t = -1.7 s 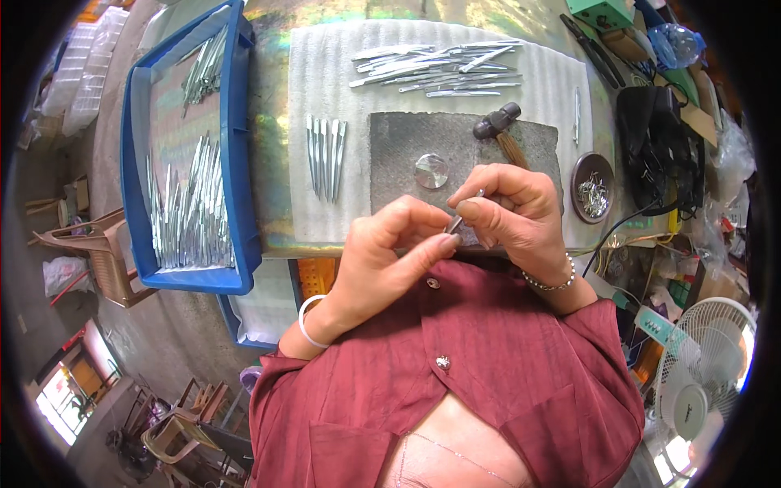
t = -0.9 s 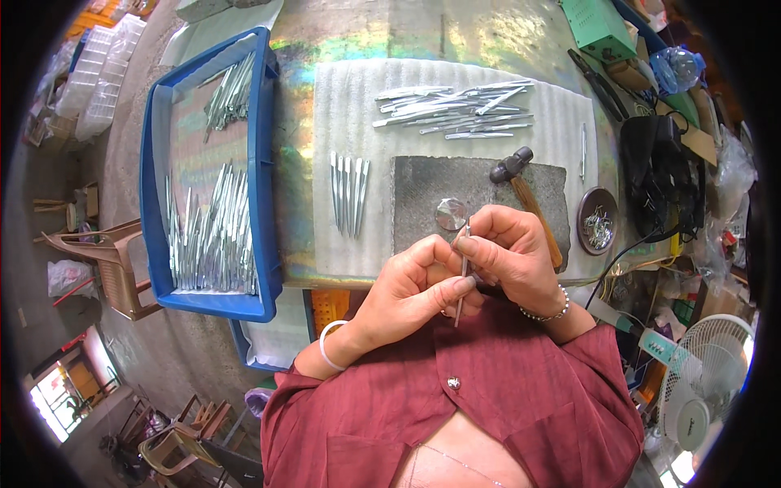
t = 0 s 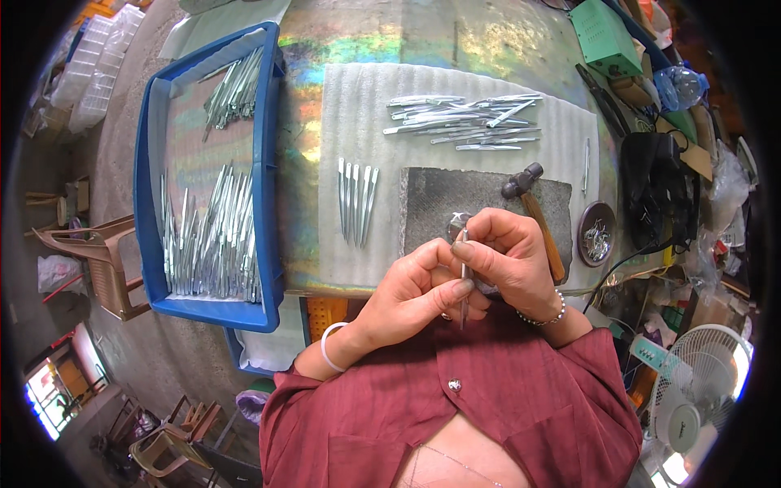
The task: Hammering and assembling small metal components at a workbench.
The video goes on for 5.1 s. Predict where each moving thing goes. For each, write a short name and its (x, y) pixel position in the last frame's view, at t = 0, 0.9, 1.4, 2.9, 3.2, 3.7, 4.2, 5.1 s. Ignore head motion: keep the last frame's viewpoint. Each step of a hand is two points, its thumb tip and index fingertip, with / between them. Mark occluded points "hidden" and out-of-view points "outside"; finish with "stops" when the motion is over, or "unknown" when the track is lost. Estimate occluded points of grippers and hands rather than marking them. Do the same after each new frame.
silver metal compass leg: (465, 278) (373, 243) (340, 192) (345, 199) stops
silver metal compass leg: hidden hidden hidden hidden (438, 102) (452, 53) (409, 231) (447, 224)
ball-peen hammer with wooden handle: (533, 210) (533, 210) (533, 210) (533, 210) (533, 210) (537, 219) (574, 212) (599, 220)
left hand: (461, 282)/(464, 276) (352, 244)/(362, 226) (354, 195)/(342, 182) (431, 100)/(425, 95) (432, 103)/(423, 98) (458, 66)/(451, 54) (421, 230)/(427, 221) (439, 267)/(441, 240)
right hand: (461, 246)/(466, 248) (432, 268)/(420, 255) (431, 288)/(423, 271) (498, 287)/(494, 273) (486, 290)/(484, 274) (538, 235)/(549, 210) (577, 223)/(580, 208) (599, 231)/(603, 227)

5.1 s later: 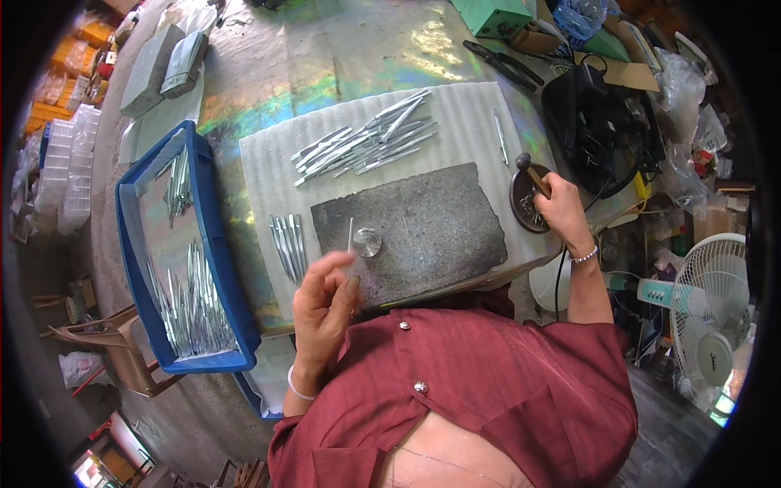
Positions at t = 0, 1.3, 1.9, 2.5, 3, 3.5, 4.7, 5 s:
silver metal compass leg: (350, 244) (334, 282) (328, 256) (320, 263) (307, 263) (317, 248) (333, 249) (385, 258)
ball-peen hammer with wooden handle: (538, 183) (445, 207) (393, 230) (396, 227) (413, 225) (405, 223) (409, 220) (410, 214)
tiny metal pin: hidden (427, 236) (374, 282) (371, 272) (357, 272) (360, 250) hidden hidden
left hand: (354, 282)/(350, 259) (347, 275)/(345, 265) (341, 265)/(355, 256) (355, 271)/(358, 261) (322, 267)/(332, 263) (354, 251)/(352, 244) (356, 249)/(356, 246) (365, 260)/(372, 245)
right hand: (542, 193)/(547, 188) (436, 239)/(428, 227) (383, 281)/(379, 260) (383, 275)/(381, 256) (398, 256)/(395, 227) (399, 248)/(393, 228) (400, 245)/(397, 231) (396, 240)/(385, 217)

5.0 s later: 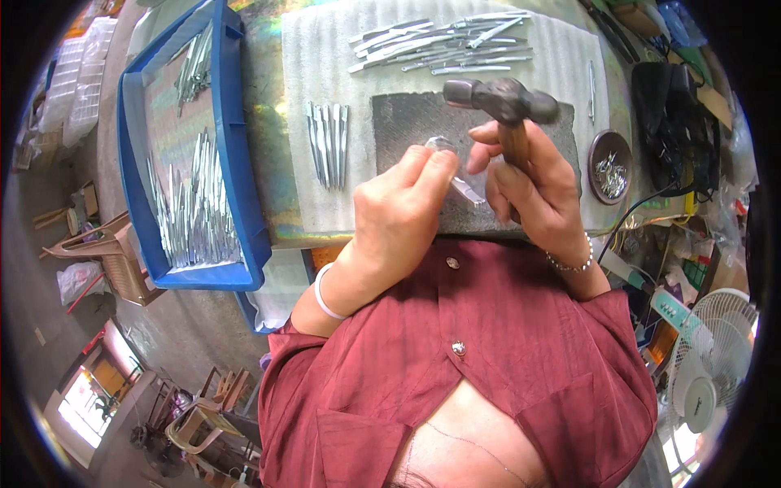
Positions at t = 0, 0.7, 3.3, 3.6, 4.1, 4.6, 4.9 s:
silver metal compass leg: (459, 184) hidden (459, 176) (363, 137) (365, 124) (359, 182) (395, 182)
ball-peen hammer with wooden handle: (514, 140) (478, 217) (609, 309) (571, 193) (509, 151) stops
left hand: (431, 180)/(448, 164) (449, 193)/(454, 182) (429, 174)/(447, 170) (415, 163)/(421, 160) (402, 143)/(409, 124) (382, 187)/(394, 167) (405, 195)/(420, 169)
right hand: (493, 166)/(481, 134) (471, 217)/(478, 198) (586, 325)/(591, 290) (572, 217)/(576, 159) (537, 172)/(540, 135) (594, 81)/(598, 66) (593, 85)/(596, 72)

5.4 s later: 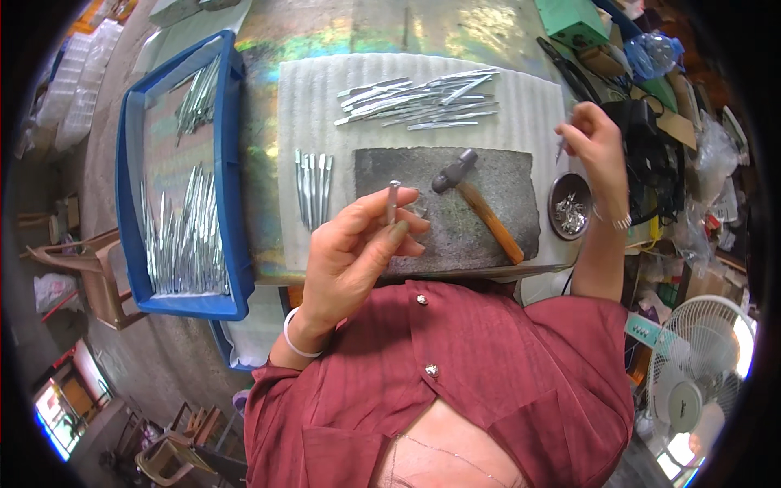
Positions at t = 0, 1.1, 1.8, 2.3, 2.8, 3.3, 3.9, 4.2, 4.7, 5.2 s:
silver metal compass leg: (392, 207) (424, 221) (425, 224) (419, 247) (423, 241) (431, 242) (461, 252) (469, 251) (474, 247) (371, 208)
silver compass leg with needle and screw: (563, 140) (432, 217) (428, 218) (415, 249) (429, 241) (438, 243) (468, 253) (474, 252) (477, 248) (563, 124)
left hand: (397, 227)/(402, 187) (416, 242)/(420, 226) (419, 242)/(420, 229) (424, 235)/(416, 233) (437, 214)/(424, 218) (444, 206)/(434, 216) (486, 223)/(468, 228) (493, 221)/(476, 228) (495, 223)/(479, 225) (369, 198)/(373, 182)
right hand: (564, 128)/(565, 124) (430, 231)/(428, 211) (423, 233)/(429, 217) (426, 189)/(436, 203) (432, 174)/(438, 189) (444, 169)/(442, 183) (488, 182)/(483, 201) (493, 185)/(489, 203) (496, 184)/(494, 202) (565, 86)/(566, 97)

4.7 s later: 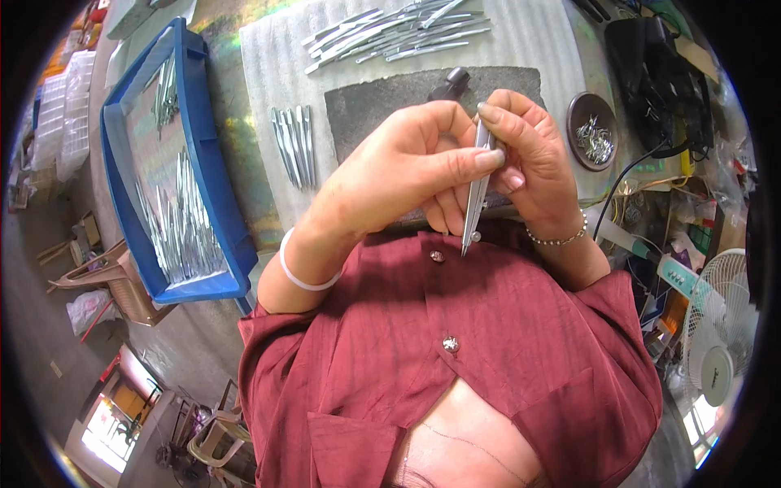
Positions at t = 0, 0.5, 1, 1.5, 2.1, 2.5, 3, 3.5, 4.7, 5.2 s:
silver metal compass leg: (475, 185) (335, 156) (388, 157) (382, 209) (366, 220) (363, 208) (363, 217) (363, 216) (364, 205) (375, 214)
silver compass leg with needle and screw: (481, 187) (570, 40) (564, 43) stops
left hand: (497, 153)/(479, 158) (329, 145)/(335, 125) (351, 153)/(349, 146) (387, 234)/(383, 220) (368, 222)/(372, 214) (364, 208)/(371, 200) (369, 216)/(378, 196) (369, 217)/(378, 197) (381, 216)/(361, 209) (395, 223)/(367, 217)
right hand: (494, 106)/(495, 129) outside/(569, 11) (435, 164)/(415, 127) (374, 192)/(377, 189) (350, 175)/(351, 177) (347, 164)/(347, 166) (351, 169)/(343, 174) (348, 175)/(343, 178) (357, 158)/(351, 162) (365, 165)/(361, 170)

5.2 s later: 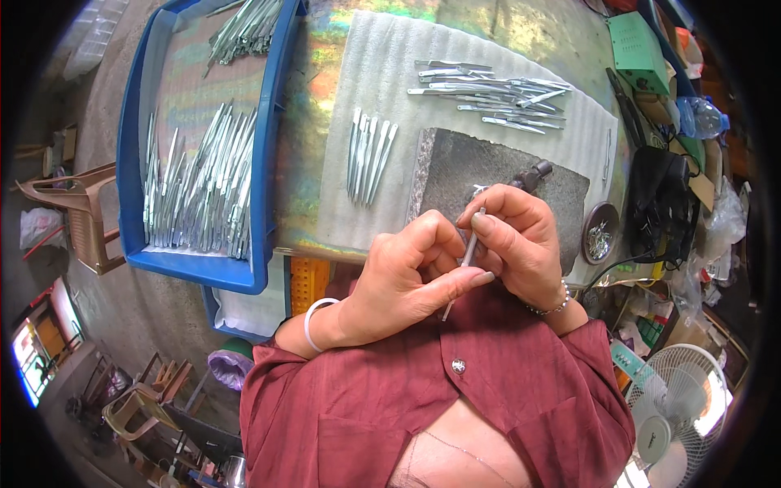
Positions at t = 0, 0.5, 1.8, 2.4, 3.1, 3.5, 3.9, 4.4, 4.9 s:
silver metal compass leg: (466, 262) (462, 279) (456, 276) (379, 217) (345, 168) (323, 164) (324, 146) (350, 148) (355, 146)
ball-peen hammer with wooden handle: (535, 185) (535, 185) (535, 185) (535, 185) (551, 206) (542, 216) (556, 227) (546, 233) (549, 224)
left hand: (477, 274)/(453, 261) (462, 286)/(462, 275) (461, 274)/(464, 269) (357, 209)/(379, 193) (342, 152)/(353, 140) (327, 166)/(331, 148) (331, 155)/(319, 135) (355, 143)/(347, 125) (360, 144)/(351, 129)
right hand: (479, 219)/(468, 219) (470, 241)/(470, 244) (458, 233)/(461, 237) (446, 247)/(444, 242) (546, 219)/(559, 201) (536, 241)/(547, 215) (546, 244)/(557, 209) (540, 246)/(547, 212) (537, 235)/(543, 206)

